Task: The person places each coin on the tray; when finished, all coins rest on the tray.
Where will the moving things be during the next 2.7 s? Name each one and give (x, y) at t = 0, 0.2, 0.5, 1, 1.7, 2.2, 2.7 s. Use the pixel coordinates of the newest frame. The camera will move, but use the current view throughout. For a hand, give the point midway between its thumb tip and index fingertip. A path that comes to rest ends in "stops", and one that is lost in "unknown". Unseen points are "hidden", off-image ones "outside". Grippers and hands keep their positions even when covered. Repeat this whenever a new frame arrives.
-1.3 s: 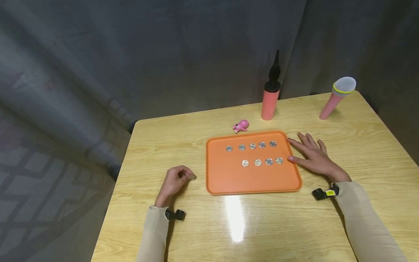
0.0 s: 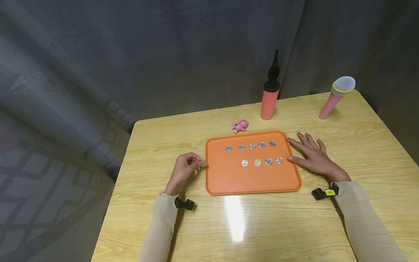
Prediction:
silver coin: (203, 164) (208, 162) (216, 160) (227, 161) (232, 163) stops
left hand: (203, 163) (208, 161) (216, 159) (227, 160) (234, 163) (233, 165) unknown

